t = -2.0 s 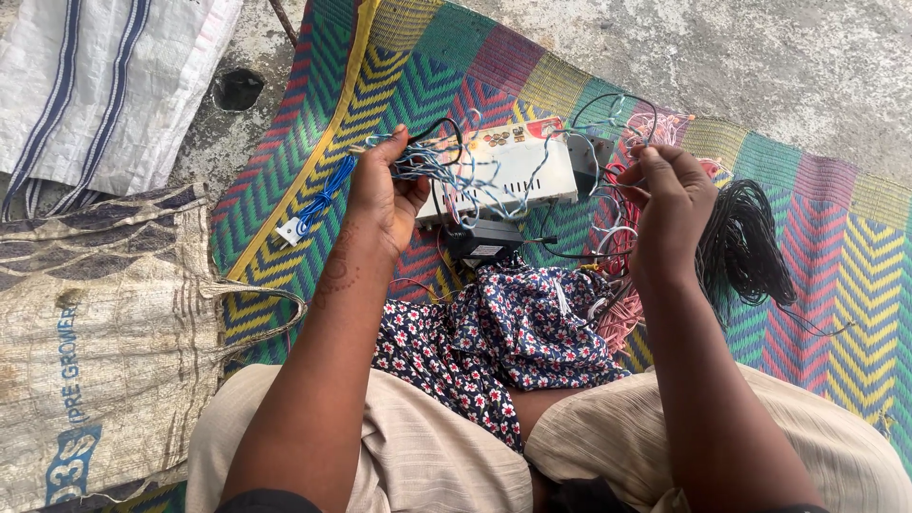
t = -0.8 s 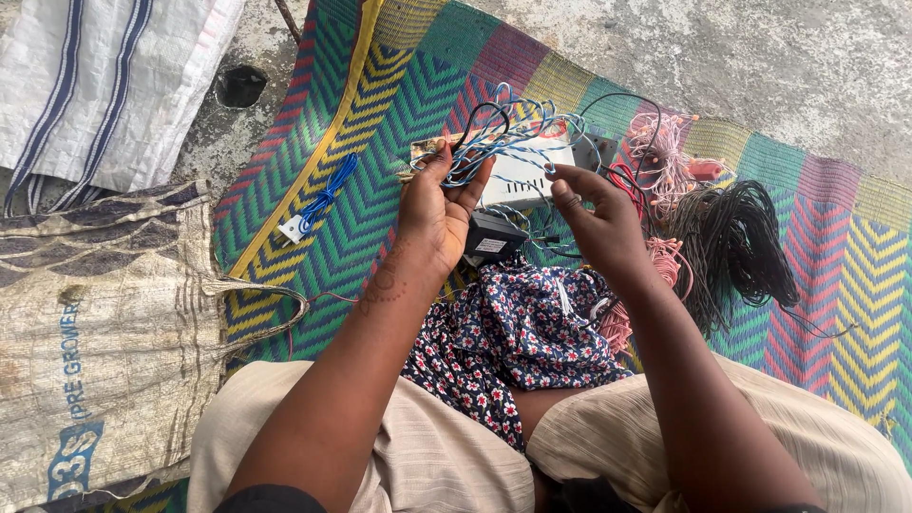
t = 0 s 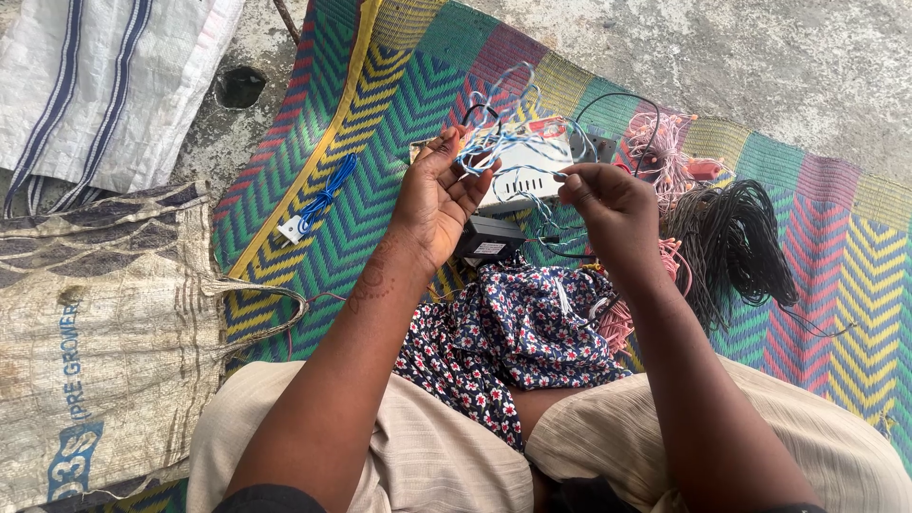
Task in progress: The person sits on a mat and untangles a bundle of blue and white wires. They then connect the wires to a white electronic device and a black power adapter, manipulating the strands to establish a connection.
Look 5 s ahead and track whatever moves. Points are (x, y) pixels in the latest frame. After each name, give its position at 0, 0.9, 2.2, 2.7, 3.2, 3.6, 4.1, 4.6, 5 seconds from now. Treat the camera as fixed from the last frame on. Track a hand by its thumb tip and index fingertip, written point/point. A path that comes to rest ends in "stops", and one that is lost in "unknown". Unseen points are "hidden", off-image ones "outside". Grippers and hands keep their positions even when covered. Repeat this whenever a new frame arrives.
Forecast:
blue and white twisted wire: (506, 140) (550, 157) (549, 125) (543, 184) (568, 212) (661, 182) (671, 184) (644, 182) (585, 196)
left hand: (450, 135)/(461, 135) (381, 146)/(384, 141) (459, 132)/(467, 128) (521, 172)/(519, 161) (539, 217)/(536, 154) (473, 223)/(464, 202) (439, 269)/(445, 231) (478, 194)/(470, 191) (548, 200)/(547, 198)
right hand: (570, 180)/(564, 175) (697, 144)/(682, 139) (683, 146)/(669, 138) (571, 192)/(582, 143) (578, 181)/(570, 179) (706, 128)/(678, 136) (753, 123)/(730, 126) (702, 133)/(670, 143) (589, 181)/(578, 180)

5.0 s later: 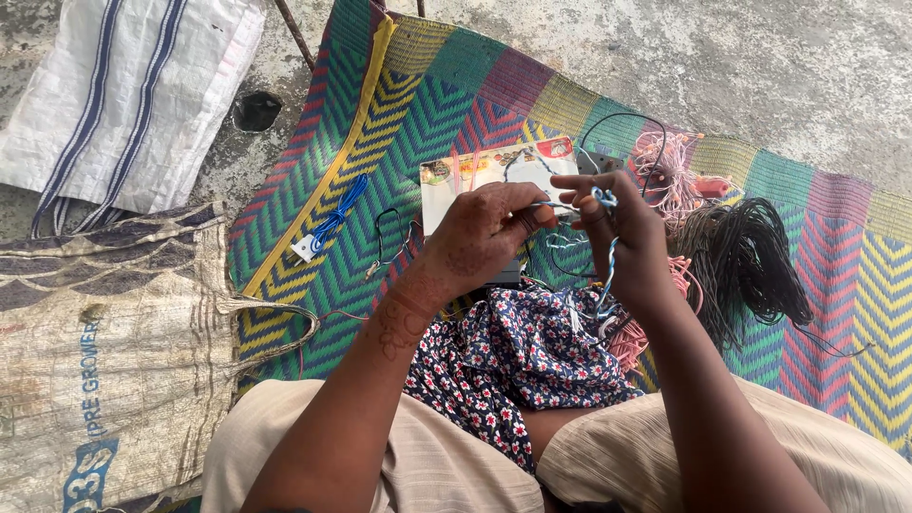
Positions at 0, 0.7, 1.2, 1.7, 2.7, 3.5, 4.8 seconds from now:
blue and white twisted wire: (581, 211) (593, 221) (702, 179) (726, 143) (621, 161) (568, 237) (579, 222)
left hand: (545, 216)/(545, 214) (545, 211)/(541, 220) (523, 206)/(515, 212) (434, 144)/(437, 167) (457, 143)/(461, 169) (494, 166)/(494, 192) (520, 196)/(510, 215)
right hand: (585, 197)/(575, 195) (597, 212)/(587, 197) (778, 137)/(750, 151) (833, 132)/(797, 145) (607, 206)/(666, 142) (580, 213)/(620, 136) (619, 178)/(617, 174)

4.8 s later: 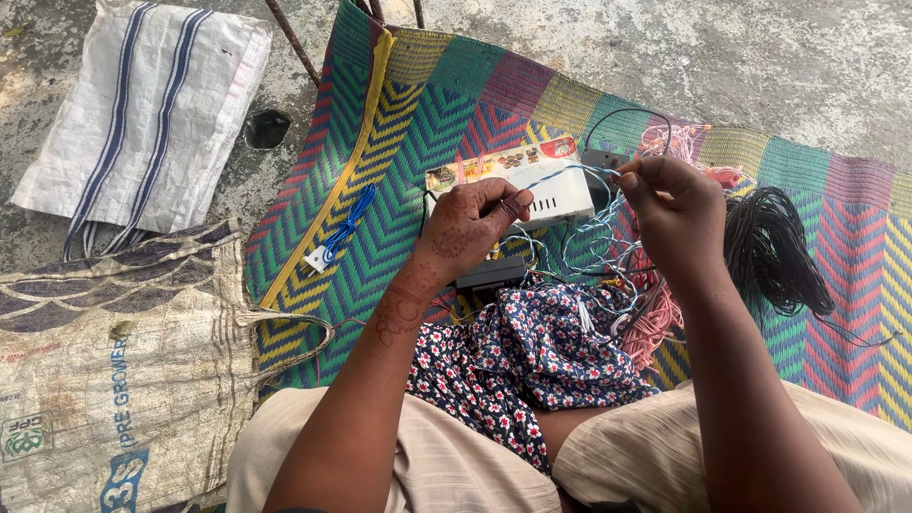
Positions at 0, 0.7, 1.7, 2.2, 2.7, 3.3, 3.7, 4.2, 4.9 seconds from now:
blue and white twisted wire: (587, 221) (594, 210) (539, 243) (538, 238) (581, 233) (590, 232) (597, 230) stops
left hand: (528, 199)/(520, 217) (510, 189)/(496, 192) (522, 208)/(532, 146) (541, 209)/(545, 166) (532, 220)/(525, 214) (530, 245)/(506, 228) (515, 213)/(515, 195) (511, 204)/(504, 195) (501, 191)/(502, 188)
right hand: (625, 176)/(623, 172) (670, 153)/(660, 156) (545, 221)/(545, 201) (564, 209)/(559, 210) (641, 161)/(622, 167) (689, 142)/(663, 155) (707, 138)/(679, 151) (713, 137)/(684, 149) (694, 139)/(678, 138)

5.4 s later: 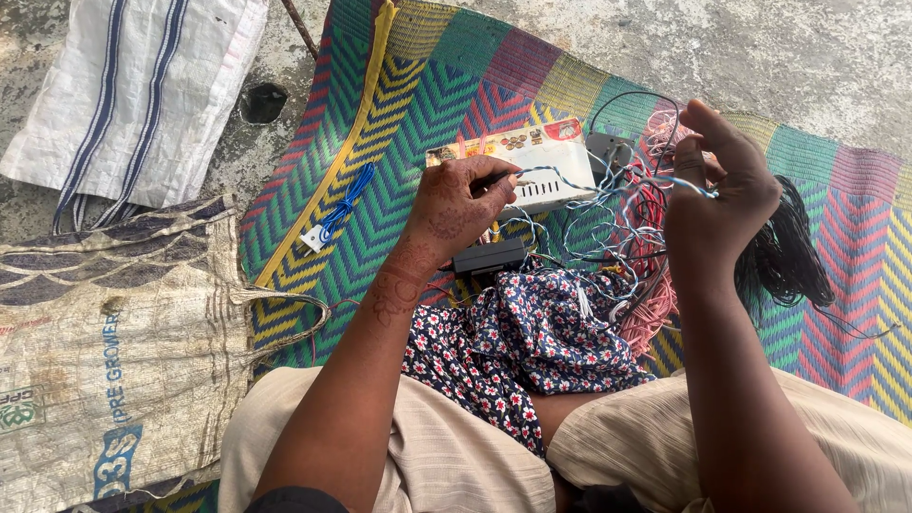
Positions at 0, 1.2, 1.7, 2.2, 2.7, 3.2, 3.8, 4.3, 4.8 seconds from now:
blue and white twisted wire: (606, 214) (563, 249) stops
left hand: (512, 185)/(514, 171) (520, 193)/(523, 179) (544, 216)/(558, 184) (535, 202)/(523, 196) (516, 183)/(510, 179) (530, 190)/(524, 185) (548, 202)/(536, 200) (540, 217)/(525, 216) (531, 208)/(524, 202)
right hand: (687, 137)/(693, 107) (567, 296)/(561, 162) (557, 224)/(555, 181) (608, 170)/(602, 155) (643, 145)/(634, 137) (618, 167)/(630, 114) (563, 193)/(561, 187) (623, 161)/(616, 157) (648, 152)/(638, 151)

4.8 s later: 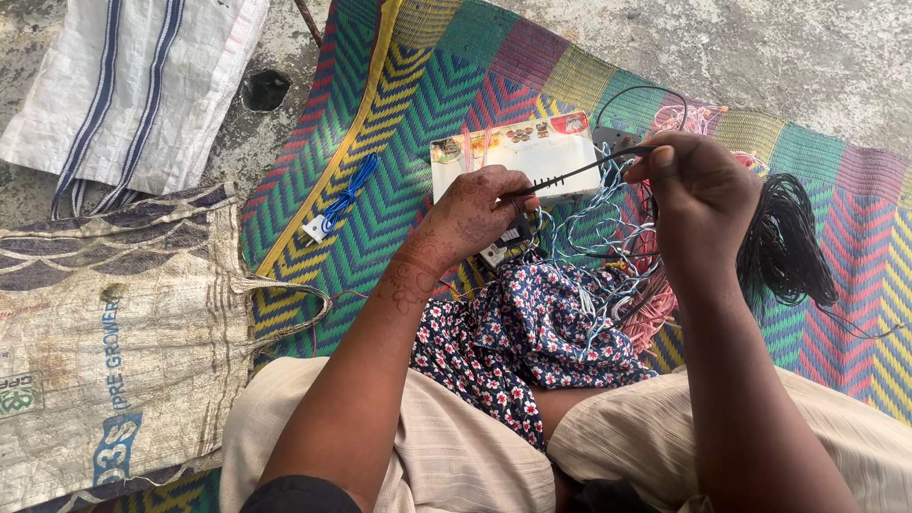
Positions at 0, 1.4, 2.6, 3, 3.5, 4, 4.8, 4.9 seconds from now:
black power adapter with cord: (513, 235) (511, 183) (502, 202) (516, 198) (542, 176) (543, 173) (549, 169) (548, 168)
left hand: (538, 203)/(530, 196) (458, 123)/(469, 126) (445, 111)/(459, 120) (455, 113)/(468, 113) (457, 112)/(475, 99) (472, 114)/(486, 61) (520, 169)/(550, 99) (517, 155)/(549, 110)
right hand: (660, 148)/(648, 146) (548, 217)/(557, 158) (519, 268)/(525, 165) (522, 260)/(536, 176) (553, 217)/(568, 171) (559, 212)/(568, 163) (571, 207)/(556, 169) (570, 208)/(558, 169)

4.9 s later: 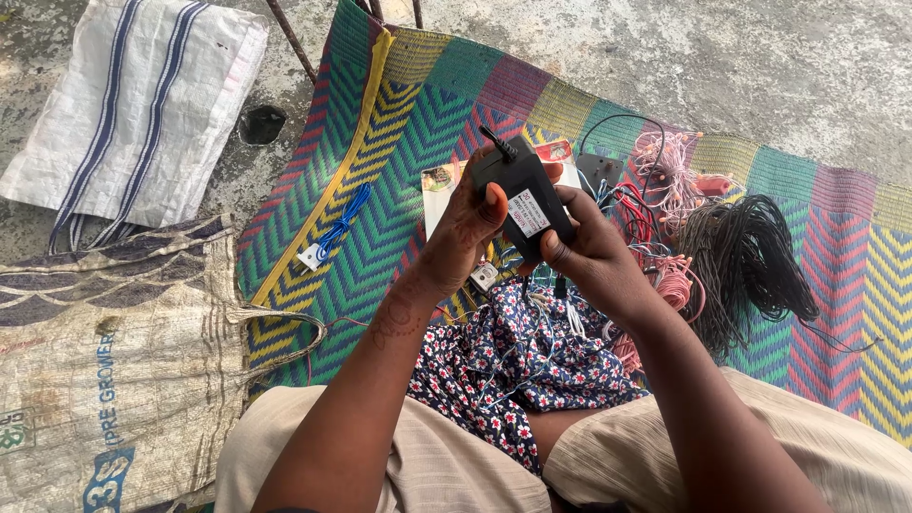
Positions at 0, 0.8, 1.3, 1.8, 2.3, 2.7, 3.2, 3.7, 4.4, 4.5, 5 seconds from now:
blue and white twisted wire: (549, 306) (549, 306) (549, 306) (549, 306) (606, 223) (582, 241) (566, 267) stops
black power adapter with cord: (523, 200) (502, 212) (470, 252) (465, 245) (416, 236) (443, 232) (496, 273) (488, 261) (461, 239) (467, 239) (498, 268)
left hand: (490, 191)/(521, 146) (452, 150)/(482, 160) (454, 160)/(476, 193) (466, 172)/(481, 198) (403, 157)/(424, 182) (441, 184)/(451, 198) (512, 223)/(518, 232) (494, 211)/(502, 223) (460, 172)/(471, 191) (472, 175)/(481, 194) (521, 214)/(515, 222)
right hand: (545, 236)/(534, 199) (507, 263)/(533, 207) (535, 224)/(560, 165) (586, 185)/(642, 145) (709, 164)/(696, 146) (651, 181)/(637, 176) (519, 229)/(511, 200) (541, 217)/(539, 218) (571, 220)/(586, 210) (579, 222)/(594, 213) (574, 214)/(573, 221)

